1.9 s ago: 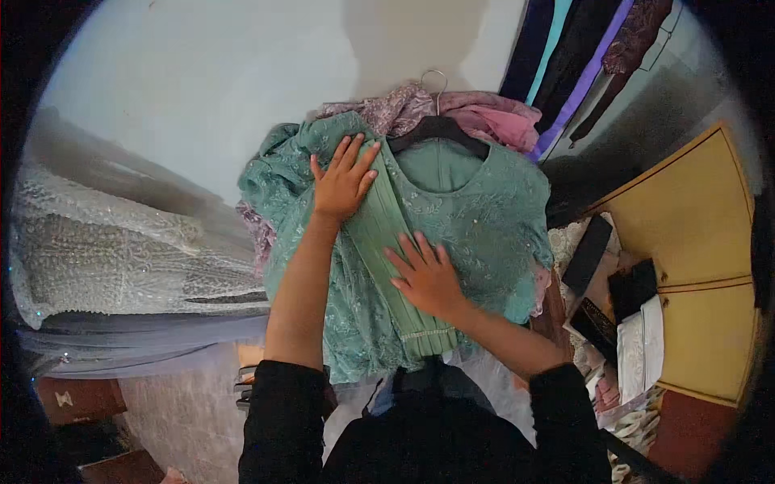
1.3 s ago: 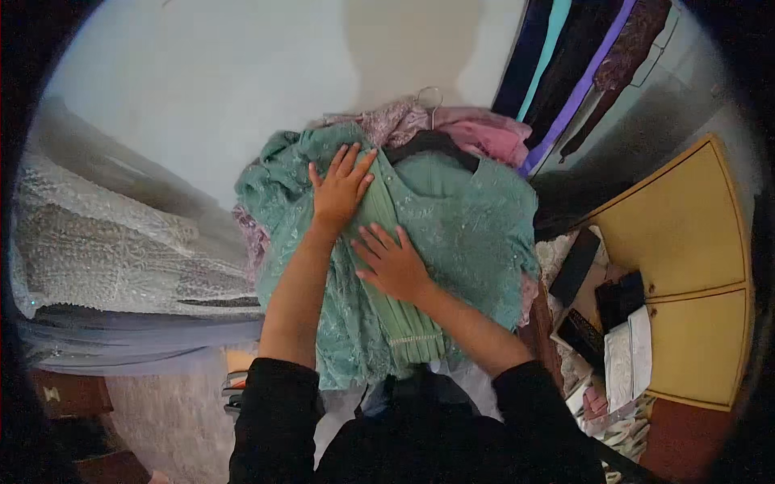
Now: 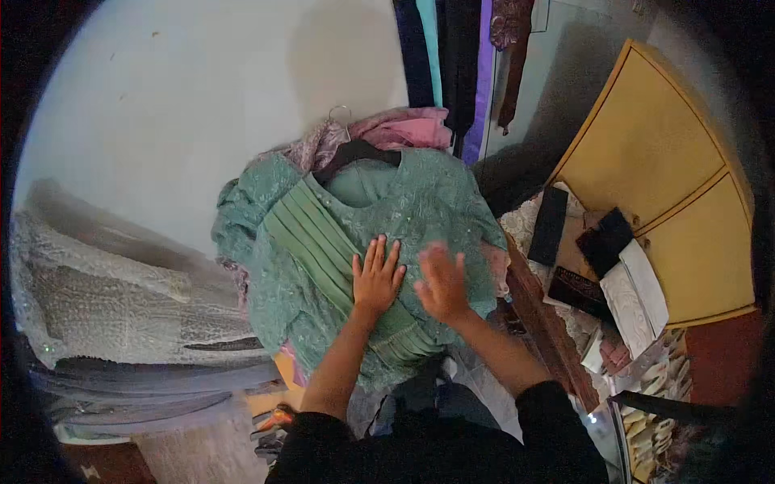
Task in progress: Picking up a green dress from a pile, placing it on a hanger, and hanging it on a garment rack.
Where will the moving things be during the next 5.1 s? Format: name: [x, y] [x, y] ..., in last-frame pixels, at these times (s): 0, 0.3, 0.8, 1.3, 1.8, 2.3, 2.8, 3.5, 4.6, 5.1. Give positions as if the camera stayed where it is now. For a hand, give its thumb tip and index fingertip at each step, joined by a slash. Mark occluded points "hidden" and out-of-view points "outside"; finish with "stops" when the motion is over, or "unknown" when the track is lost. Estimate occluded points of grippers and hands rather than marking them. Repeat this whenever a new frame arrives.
green embroidered dress: [369, 257] [369, 257] [369, 257] [369, 257] [377, 253] [391, 253] [357, 268] [338, 282] [362, 281] [362, 281]
black clothes hanger: [356, 150] [356, 150] [356, 150] [356, 150] [360, 153] [344, 161] [230, 231] hidden [265, 281] [265, 281]
left hand: [401, 268]/[395, 242] [409, 265]/[406, 241] [366, 262]/[352, 240] [368, 263]/[353, 241] [325, 207]/[301, 198] [312, 204]/[296, 198] [224, 282]/[211, 287] [291, 283]/[262, 269] [323, 263]/[301, 250] [321, 260]/[298, 247]
right hand: [426, 285]/[430, 256] [494, 245]/[507, 228] [436, 236]/[429, 215] [439, 281]/[426, 261] [501, 280]/[513, 266] [521, 248]/[523, 235] [500, 225]/[503, 210] [374, 243]/[375, 212] [472, 225]/[468, 209] [476, 208]/[486, 201]

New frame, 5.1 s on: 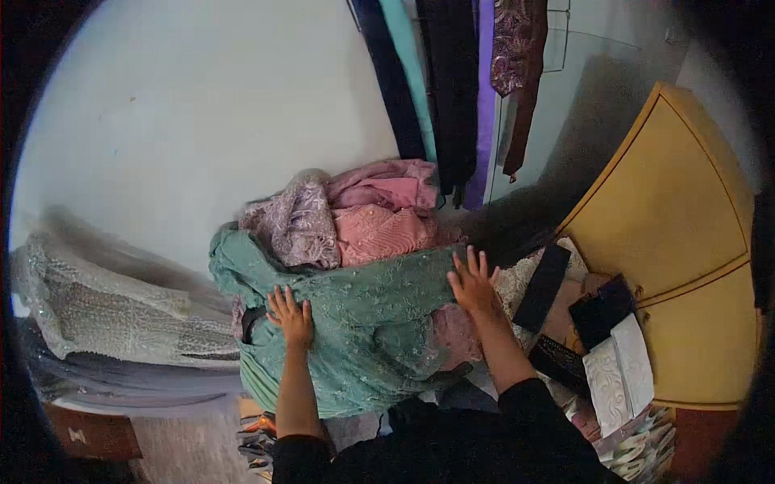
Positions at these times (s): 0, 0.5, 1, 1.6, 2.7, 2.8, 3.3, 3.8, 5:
green embroidered dress: [345, 321] [332, 328] [330, 316] [303, 361] [308, 273] [299, 283] [296, 288] [303, 290] [296, 304]
black clothes hanger: [251, 317] [249, 319] [251, 310] [205, 316] [141, 260] [131, 271] [128, 268] [132, 258] [130, 277]
left hand: [305, 299]/[286, 284] [263, 339]/[241, 338] [267, 346]/[253, 341] [207, 363]/[193, 349] [161, 308]/[155, 315] [150, 317]/[146, 326] [145, 321]/[141, 326] [150, 303]/[143, 306] [151, 323]/[146, 326]
right hand: [466, 263]/[479, 255] [465, 299]/[478, 279] [452, 363]/[470, 346] [439, 400]/[460, 385] [411, 309]/[407, 283] [490, 300]/[498, 281] [484, 312]/[498, 298] [512, 327]/[519, 322] [504, 218]/[511, 213]

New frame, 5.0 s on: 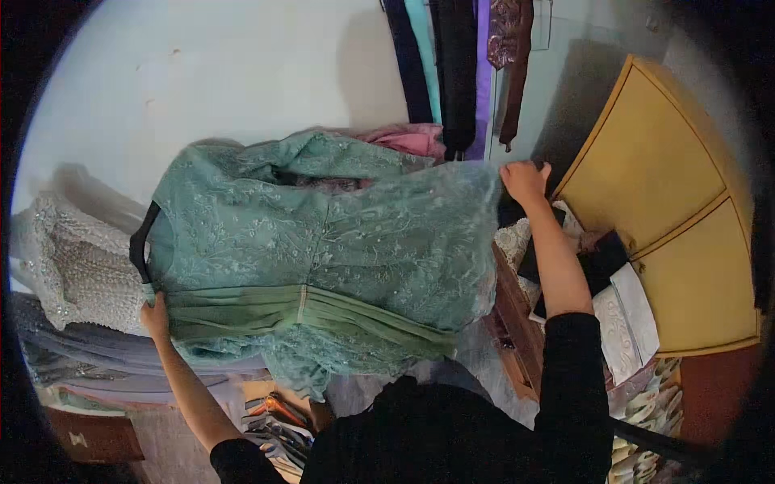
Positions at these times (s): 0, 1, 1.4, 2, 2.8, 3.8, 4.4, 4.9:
green embroidered dress: [315, 254] [312, 258] [315, 258] [318, 255] [316, 255] [310, 268] [320, 257] [348, 261]
black clothes hanger: [138, 244] [138, 252] [139, 254] [142, 254] [141, 261] [140, 257] [199, 238] [247, 249]
left hand: [158, 292]/[152, 297] [157, 302]/[153, 305] [157, 308]/[152, 314] [160, 303]/[152, 310] [157, 312]/[150, 320] [157, 305]/[150, 312] [216, 284]/[207, 289] [271, 291]/[255, 298]
right hand: [504, 171]/[510, 168] [470, 223]/[472, 223] [467, 250]/[477, 249] [511, 230]/[503, 227] [497, 208]/[490, 194] [481, 254]/[482, 250] [418, 275]/[419, 270] [481, 280]/[492, 265]

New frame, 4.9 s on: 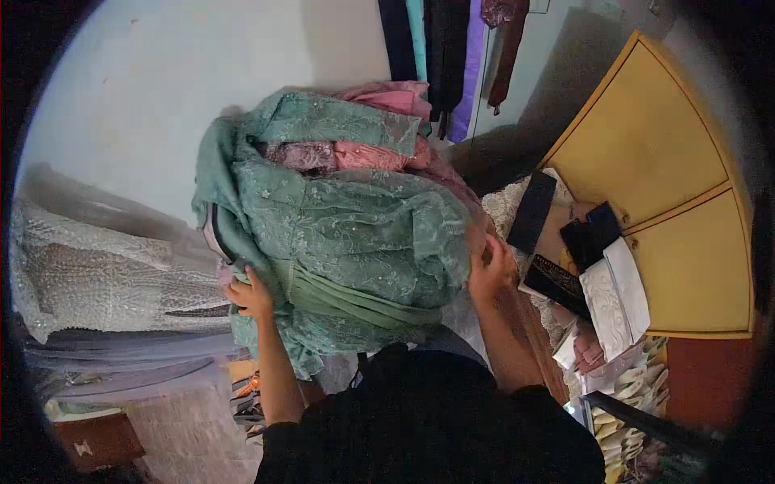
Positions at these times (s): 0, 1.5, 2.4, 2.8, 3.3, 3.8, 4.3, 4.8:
left hand: [243, 274]/[228, 284] [441, 225]/[437, 201] [338, 236]/[339, 215] [391, 247]/[395, 233] [307, 205]/[308, 193] [420, 274]/[413, 253] [341, 220]/[330, 230] [354, 167]/[354, 159]
right hand: [464, 251]/[475, 235] [403, 281]/[392, 268] [428, 267]/[440, 261] [443, 241]/[451, 241] [444, 253]/[450, 247] [451, 258]/[456, 261] [437, 284]/[450, 285] [481, 289]/[484, 288]

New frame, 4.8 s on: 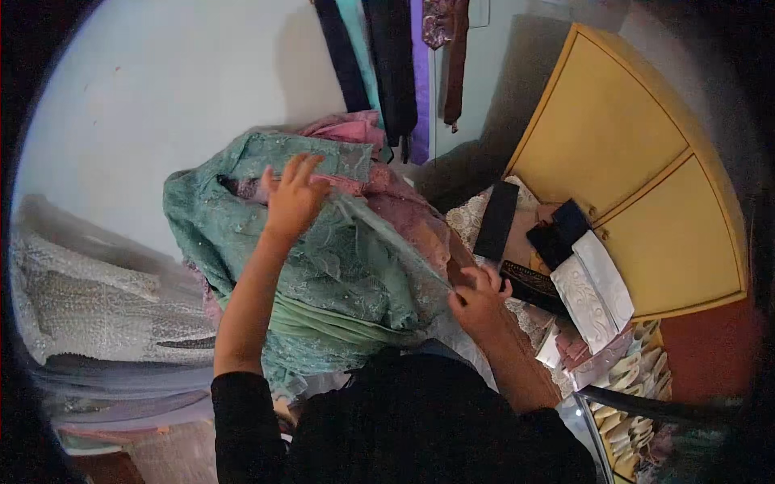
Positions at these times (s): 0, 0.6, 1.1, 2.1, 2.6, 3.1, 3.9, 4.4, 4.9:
green embroidered dress: [309, 260] [330, 245] [326, 243] [306, 275] [299, 277] [327, 296] [336, 303] [327, 322] [329, 321]
left hand: [324, 190]/[324, 182] [459, 211]/[463, 211] [416, 139]/[417, 138] [432, 378]/[429, 371] [435, 330]/[451, 322] [439, 351]/[460, 339] [412, 380]/[421, 377] [429, 390]/[437, 385] [435, 394]/[438, 391]
right hand: [453, 298]/[457, 297] [455, 254]/[491, 217] [456, 291]/[463, 279] [465, 305]/[466, 310] [466, 309]/[459, 310] [467, 324]/[456, 318] [465, 330]/[458, 332] [461, 360]/[454, 354] [447, 373]/[443, 376]

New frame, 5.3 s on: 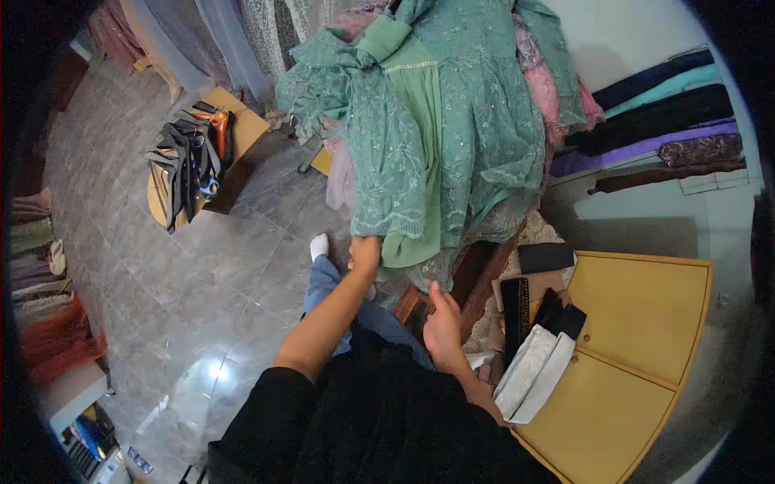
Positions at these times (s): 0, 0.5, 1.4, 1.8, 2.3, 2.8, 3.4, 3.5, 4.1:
green embroidered dress: [442, 115] [458, 126] [443, 113] [445, 106] [448, 98] [458, 96] [466, 72] [466, 72] [473, 83]
left hand: [383, 234]/[382, 229] [348, 242]/[351, 247] [361, 242]/[359, 236] [344, 237]/[337, 231] [290, 218]/[289, 198] [364, 189]/[344, 176] [404, 154]/[418, 126] [397, 154]/[412, 127] [418, 35]/[405, 24]
right hand: [447, 285]/[434, 283] [453, 283]/[462, 282] [383, 205]/[369, 194] [398, 197]/[383, 181] [390, 237]/[379, 205] [469, 189]/[488, 165] [473, 148]/[484, 128] [477, 156]/[486, 135] [517, 129]/[536, 117]

